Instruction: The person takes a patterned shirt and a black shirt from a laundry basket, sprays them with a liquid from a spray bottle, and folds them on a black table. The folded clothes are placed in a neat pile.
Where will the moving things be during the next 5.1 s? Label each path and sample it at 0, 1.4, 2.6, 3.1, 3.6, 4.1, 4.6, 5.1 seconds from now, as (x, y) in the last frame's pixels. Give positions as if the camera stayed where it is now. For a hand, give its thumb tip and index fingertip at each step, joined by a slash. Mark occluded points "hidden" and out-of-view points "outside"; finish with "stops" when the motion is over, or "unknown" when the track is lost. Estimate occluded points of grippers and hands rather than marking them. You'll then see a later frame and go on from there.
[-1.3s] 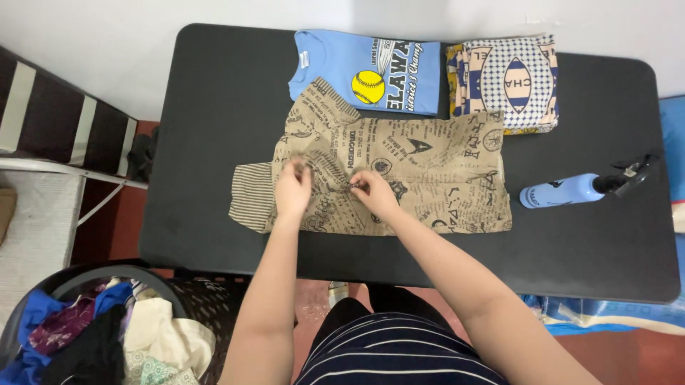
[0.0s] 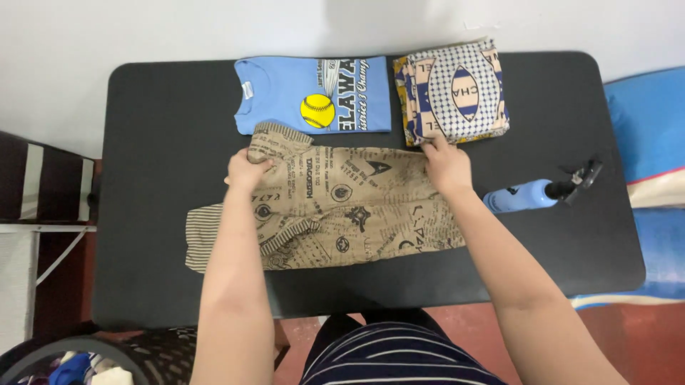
tan patterned shirt with striped collar: (337, 203) (338, 229) (348, 228) (347, 226) (351, 231) (319, 250) (290, 252) (274, 247)
left hand: (274, 163)/(256, 150) (250, 212)/(235, 203) (266, 205)/(255, 185) (329, 209)/(327, 191) (340, 222)/(335, 202) (284, 217)/(302, 208) (253, 249)/(232, 228) (231, 252)/(202, 237)
right hand: (428, 158)/(425, 146) (354, 206)/(359, 202) (392, 219)/(401, 196) (368, 219)/(369, 192) (446, 208)/(476, 197) (372, 234)/(400, 177) (307, 277)/(295, 250) (318, 265)/(309, 239)

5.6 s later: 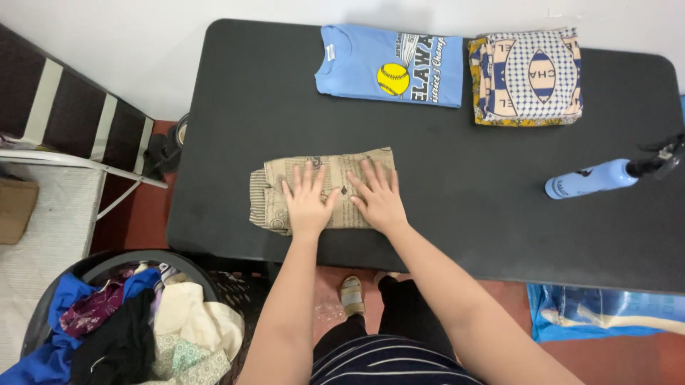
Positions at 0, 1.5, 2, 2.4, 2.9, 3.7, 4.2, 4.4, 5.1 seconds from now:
tan patterned shirt with striped collar: (325, 190) (397, 181) (396, 186) (381, 126) (379, 85) (382, 91) (377, 99) (370, 100) (370, 100)
left hand: (339, 190)/(324, 168) (367, 163)/(349, 167) (381, 173)/(356, 165) (359, 106)/(339, 95) (355, 49)/(342, 41) (396, 63)/(396, 36) (392, 80)/(384, 58) (390, 82)/(386, 36) (364, 158)/(349, 102)
right hand: (351, 198)/(349, 173) (460, 177)/(456, 162) (466, 177)/(477, 173) (463, 101)/(468, 97) (454, 57)/(455, 54) (412, 63)/(416, 48) (403, 85)/(412, 64) (412, 75)/(431, 37) (377, 151)/(386, 93)

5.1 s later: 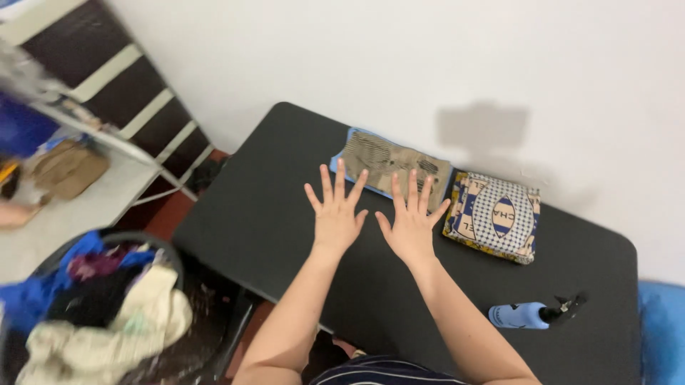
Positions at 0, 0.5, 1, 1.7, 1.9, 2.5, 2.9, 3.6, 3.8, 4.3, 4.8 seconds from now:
black shirt: (88, 302) (88, 302) (88, 302) (88, 302) (88, 302) (76, 316) outside outside outside outside outside
left hand: (366, 211)/(367, 169) (268, 271)/(248, 229) (165, 337)/(117, 305) outside outside (29, 367)/outside outside outside outside outside outside
right hand: (376, 209)/(393, 173) (305, 263)/(301, 217) (196, 317)/(173, 272) (52, 351)/(7, 321) (85, 334)/(52, 330) (31, 291)/(61, 269) outside outside outside outside outside

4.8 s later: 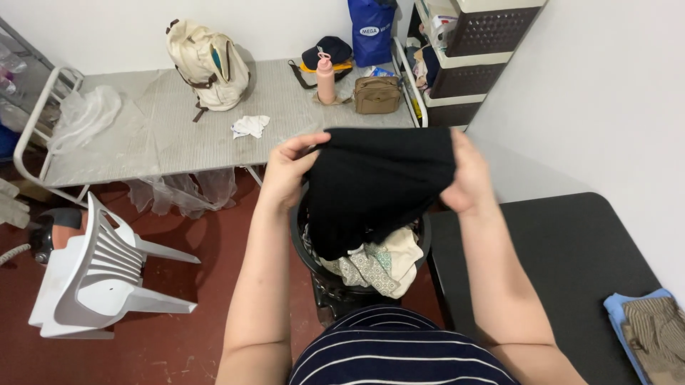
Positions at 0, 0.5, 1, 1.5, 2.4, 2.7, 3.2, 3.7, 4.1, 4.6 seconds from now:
black shirt: (369, 187) (370, 216) (424, 181) (409, 205) (546, 256) (602, 288) outside outside outside outside
left hand: (321, 149)/(321, 130) (388, 165)/(395, 146) (359, 175)/(356, 169) (421, 195)/(418, 155) (505, 229)/(516, 215) (563, 212)/(572, 202) outside outside outside/(661, 369) outside
right hand: (446, 136)/(438, 129) (375, 194)/(387, 150) (512, 139)/(521, 134) (444, 182)/(435, 161) (654, 254)/(679, 252) outside outside outside outside outside

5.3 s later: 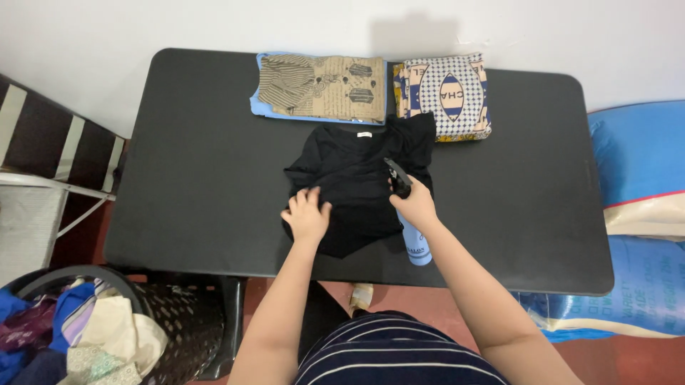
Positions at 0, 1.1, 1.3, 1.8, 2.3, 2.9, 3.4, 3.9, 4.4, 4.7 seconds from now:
black shirt: (359, 184) (344, 183) (340, 179) (329, 170) (340, 182) (364, 196) (361, 141) (344, 141) (364, 187) (364, 184)
blue spray bottle: (413, 230) (417, 239) (419, 239) (422, 233) (418, 229) (412, 232) (398, 224) (410, 210) (451, 210) (437, 234)
left hand: (328, 205)/(318, 189) (354, 206)/(345, 175) (367, 213)/(366, 202) (359, 195)/(351, 171) (388, 234)/(391, 225) (343, 176)/(333, 169) (359, 121)/(348, 101) (336, 128)/(313, 123) (344, 156)/(322, 136) (341, 204)/(317, 189)
right hand: (393, 198)/(395, 181) (386, 203)/(395, 179) (389, 201)/(399, 179) (392, 202)/(401, 177) (398, 198)/(403, 175) (389, 213)/(384, 179) (381, 220)/(376, 189) (411, 198)/(407, 174) (426, 187)/(432, 157) (413, 211)/(429, 184)

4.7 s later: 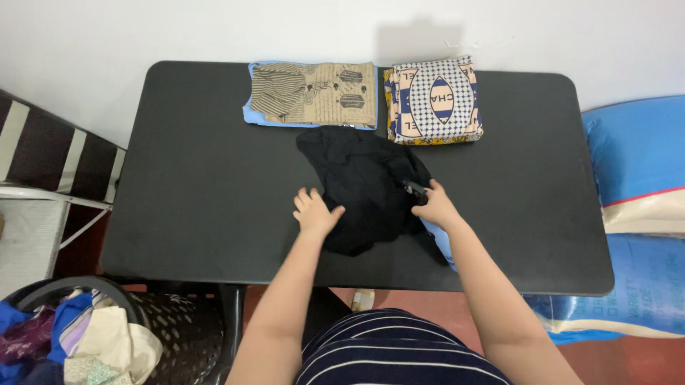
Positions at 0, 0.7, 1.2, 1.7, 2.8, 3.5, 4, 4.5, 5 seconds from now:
black shirt: (364, 187) (360, 184) (362, 180) (346, 188) (339, 182) (360, 173) (353, 165) (300, 156) (306, 145)
blue spray bottle: (439, 235) (420, 218) (426, 237) (429, 224) (482, 191) stops
left hand: (341, 207)/(317, 193) (341, 194)/(335, 186) (344, 172)/(339, 152) (332, 167)/(329, 135) (328, 145)/(320, 143) (377, 145)/(361, 125) (359, 152)/(352, 132) (204, 105)/(208, 97) (193, 78)/(189, 74)
right hand: (413, 212)/(429, 186) (401, 208)/(399, 185) (397, 216)/(394, 187) (412, 215)/(393, 180) (491, 157)/(517, 159) (463, 195)/(494, 203) (359, 193)/(371, 172) (418, 165)/(412, 157) (447, 147)/(440, 135)

